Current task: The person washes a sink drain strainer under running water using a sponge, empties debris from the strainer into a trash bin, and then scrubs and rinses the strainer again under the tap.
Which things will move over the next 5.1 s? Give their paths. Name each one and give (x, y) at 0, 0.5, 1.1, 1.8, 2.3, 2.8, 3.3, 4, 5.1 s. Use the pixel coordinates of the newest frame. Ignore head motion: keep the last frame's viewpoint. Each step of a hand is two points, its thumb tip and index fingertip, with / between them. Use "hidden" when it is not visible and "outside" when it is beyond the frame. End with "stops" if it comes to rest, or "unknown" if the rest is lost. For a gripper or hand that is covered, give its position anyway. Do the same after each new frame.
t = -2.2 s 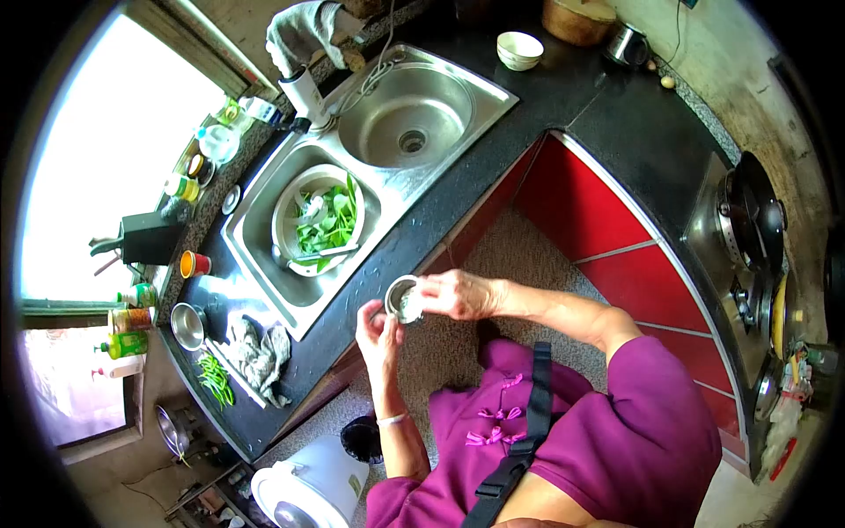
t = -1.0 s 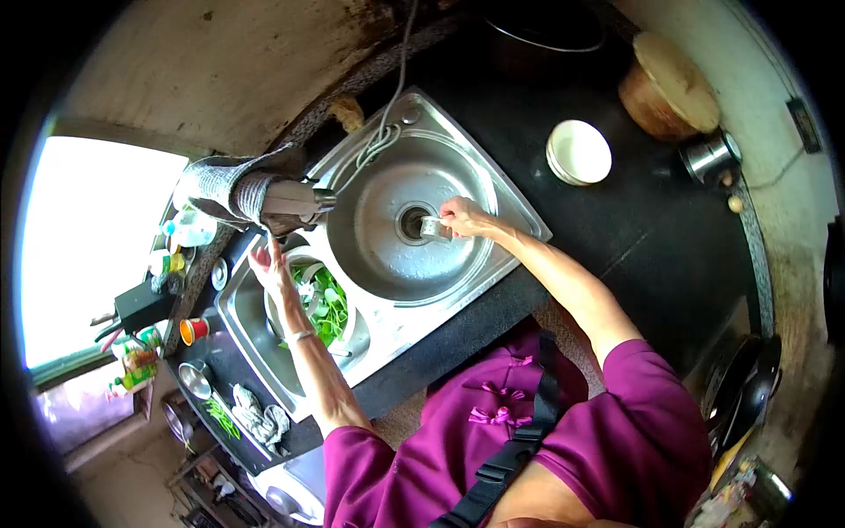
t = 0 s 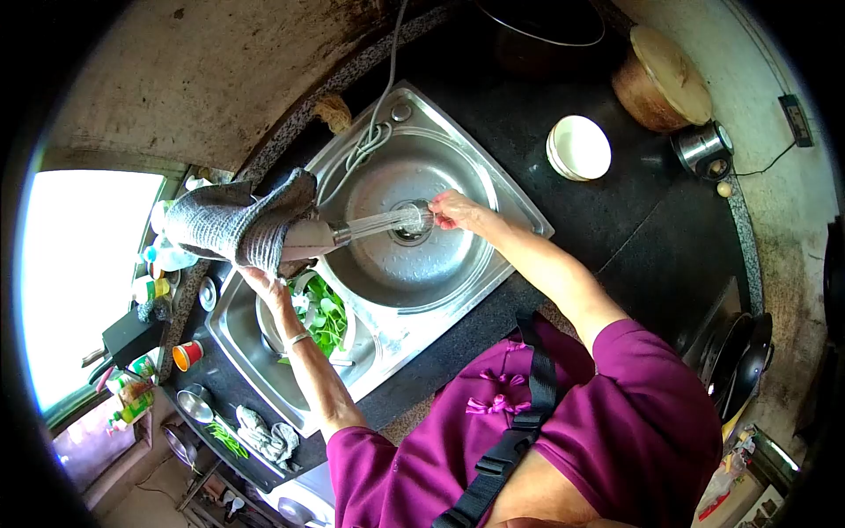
yellowish scrubbing sponge: (333, 112) (333, 112) (333, 112) (362, 125) (422, 202) (419, 202) (403, 209) (421, 188) (439, 172)
left hand: (265, 259)/(238, 250) (368, 254)/(372, 250) (403, 226)/(413, 220) (423, 223)/(421, 218) (395, 223)/(400, 213) (398, 226)/(406, 218) (415, 223)/(421, 221) (425, 223)/(431, 224) (425, 228)/(421, 226)
right hand: (427, 208)/(427, 212) (438, 212)/(435, 218) (435, 176)/(436, 183) (369, 116)/(358, 111) (427, 197)/(424, 200) (420, 199)/(414, 202) (411, 205)/(408, 199) (423, 188)/(423, 181) (453, 175)/(446, 169)

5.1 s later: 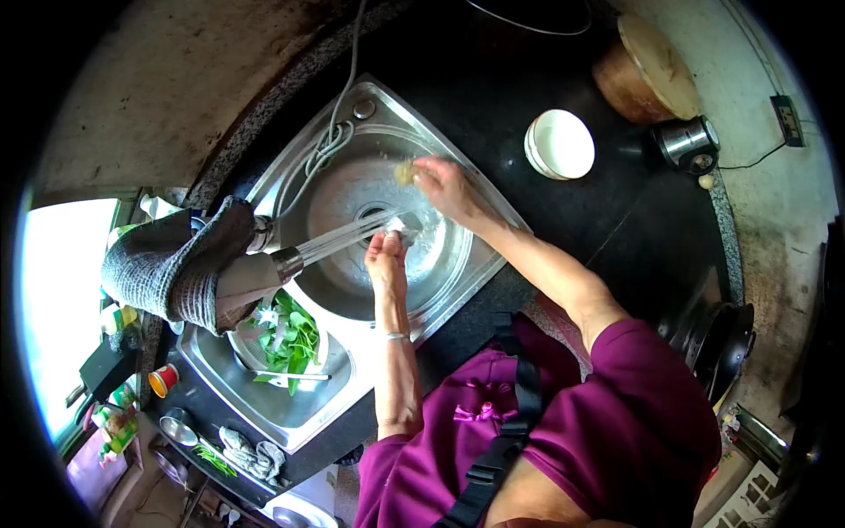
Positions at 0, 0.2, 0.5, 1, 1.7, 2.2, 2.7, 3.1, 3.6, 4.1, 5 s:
metal sink drain strainer: (401, 231) (393, 225) (384, 216) (381, 224) (393, 235) (392, 237) (402, 244) (395, 246) (387, 234) (378, 235) (379, 222)
yellowish scrubbing sponge: (407, 173) (393, 217) (404, 198) (390, 211) (388, 204) (384, 203) (393, 185) (383, 215) (398, 208) (402, 243) (405, 231)
left hand: (394, 235)/(389, 233) (384, 225)/(383, 224) (374, 230)/(379, 224) (364, 237)/(371, 226) (376, 234)/(383, 219) (374, 228)/(382, 213) (379, 232)/(394, 222) (371, 233)/(381, 224) (361, 222)/(371, 212) (363, 206)/(372, 206) (345, 219)/(369, 207)
right hand: (422, 177)/(414, 170) (407, 225)/(394, 221) (424, 202)/(411, 193) (408, 216)/(396, 204) (393, 203)/(392, 196) (395, 200)/(396, 199) (400, 186)/(399, 186) (392, 213)/(388, 207) (404, 212)/(399, 207) (395, 245)/(387, 247) (398, 222)/(387, 211)

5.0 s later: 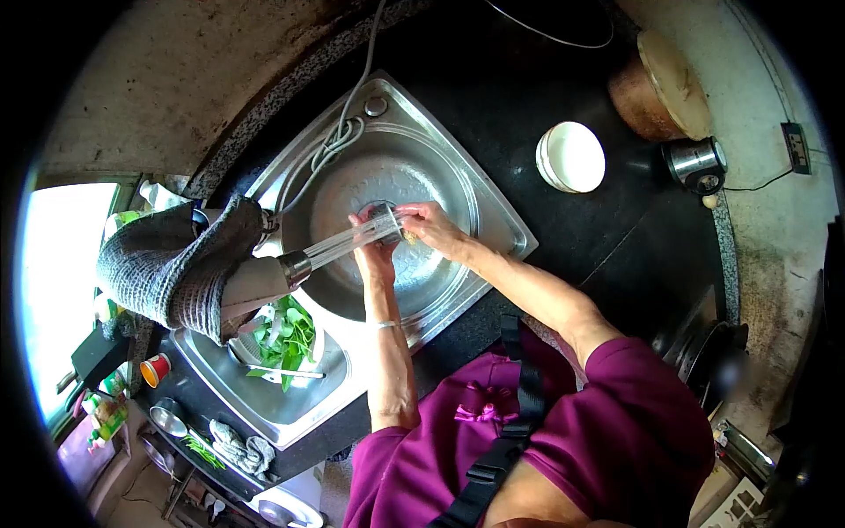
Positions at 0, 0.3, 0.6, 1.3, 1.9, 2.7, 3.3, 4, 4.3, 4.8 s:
yellowish scrubbing sponge: (411, 234) hidden hidden hidden hidden (382, 232) (389, 235) (378, 235) hidden hidden
left hand: (350, 218)/(374, 207) (362, 214)/(383, 212) (360, 213)/(386, 210) (368, 209)/(388, 204) (368, 223)/(391, 215) (356, 214)/(381, 206) (351, 221)/(375, 210) (341, 224)/(369, 212) (350, 225)/(377, 214) (349, 216)/(371, 207)
right hand: (403, 224)/(392, 212) (395, 242)/(386, 242) (406, 233)/(393, 231) (398, 237)/(388, 227) (391, 249)/(389, 247) (403, 226)/(407, 231) (395, 221)/(385, 213) (389, 232)/(380, 226) (383, 249)/(385, 244) (387, 222)/(380, 215)

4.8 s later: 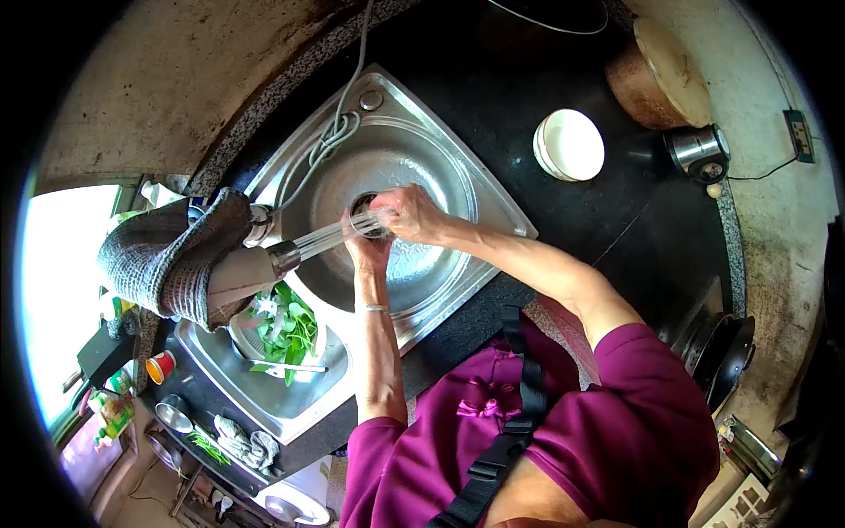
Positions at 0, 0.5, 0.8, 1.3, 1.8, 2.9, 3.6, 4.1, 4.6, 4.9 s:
metal sink drain strainer: (370, 218) (379, 222) (379, 222) (375, 219) (383, 228) (375, 221) (355, 229) (379, 261) (377, 279) (361, 291)
yellowish scrubbing sponge: hidden hidden hidden (377, 199) (386, 234) (384, 227) (404, 199) hidden hidden hidden
left hand: (347, 210)/(369, 201) (356, 207)/(378, 200) (354, 209)/(378, 204) (348, 207)/(369, 196) (359, 209)/(380, 200) (347, 209)/(371, 205) (325, 221)/(343, 215) (356, 262)/(371, 251) (353, 281)/(369, 267) (337, 292)/(355, 276)
right hand: (383, 214)/(377, 208) (396, 221)/(392, 217) (390, 224)/(386, 223) (389, 197)/(382, 194) (398, 228)/(392, 232) (392, 220)/(383, 222) (417, 196)/(407, 199) (386, 235)/(375, 230) (384, 221)/(378, 216) (378, 220)/(375, 216)

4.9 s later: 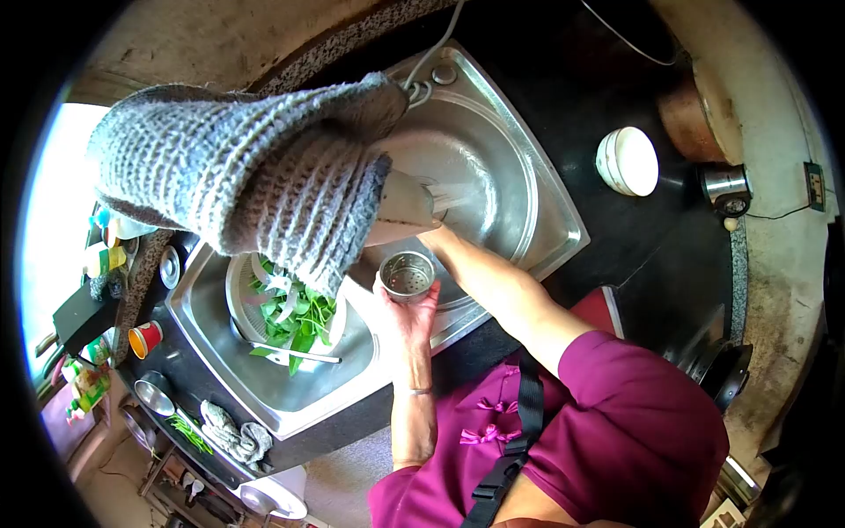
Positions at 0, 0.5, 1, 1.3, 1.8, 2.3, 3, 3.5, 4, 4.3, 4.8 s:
metal sink drain strainer: (407, 276) (418, 278) (426, 276) (425, 279) (424, 282) (431, 282) (413, 294) (417, 301) stops
left hand: (380, 274)/(401, 258) (391, 275)/(413, 259) (398, 272)/(420, 258) (395, 276)/(420, 261) (395, 275)/(417, 263) (403, 276)/(428, 262) (386, 290)/(407, 275) (394, 297)/(415, 284) (383, 301)/(407, 286) stops
right hand: (416, 205)/(411, 201) (429, 205)/(420, 197) (409, 220)/(404, 208) (398, 229)/(396, 218) (482, 228)/(482, 220) (430, 250)/(427, 242) (451, 226)/(450, 219) (419, 205)/(423, 199) (414, 211)/(413, 214) (408, 187)/(405, 184) (429, 222)/(417, 212)

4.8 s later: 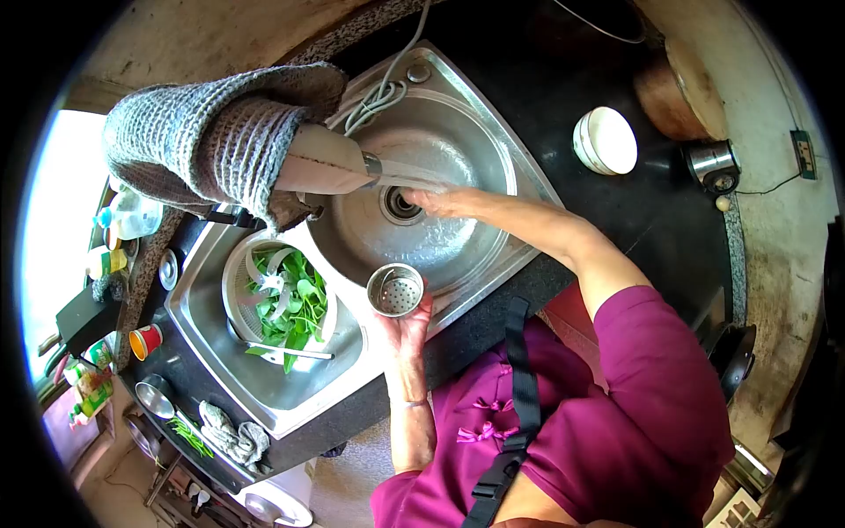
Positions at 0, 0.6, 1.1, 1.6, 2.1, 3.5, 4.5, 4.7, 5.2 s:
metal sink drain strainer: (395, 290) (401, 286) (393, 279) (390, 281) (384, 288) (374, 288) (373, 287) (375, 284) (392, 248)
left hand: (365, 289)/(390, 273) (378, 285)/(396, 269) (367, 278)/(391, 262) (361, 280)/(387, 263) (352, 286)/(378, 268) (350, 288)/(369, 269) (352, 287)/(373, 265) (351, 285)/(371, 264) (365, 243)/(391, 228)
right hand: (414, 217)/(403, 208) (408, 182)/(394, 193) (416, 244)/(404, 236) (421, 189)/(410, 165) (380, 157)/(376, 146) (425, 201)/(422, 198) (380, 170)/(381, 158) (354, 219)/(349, 214) (433, 192)/(422, 174)

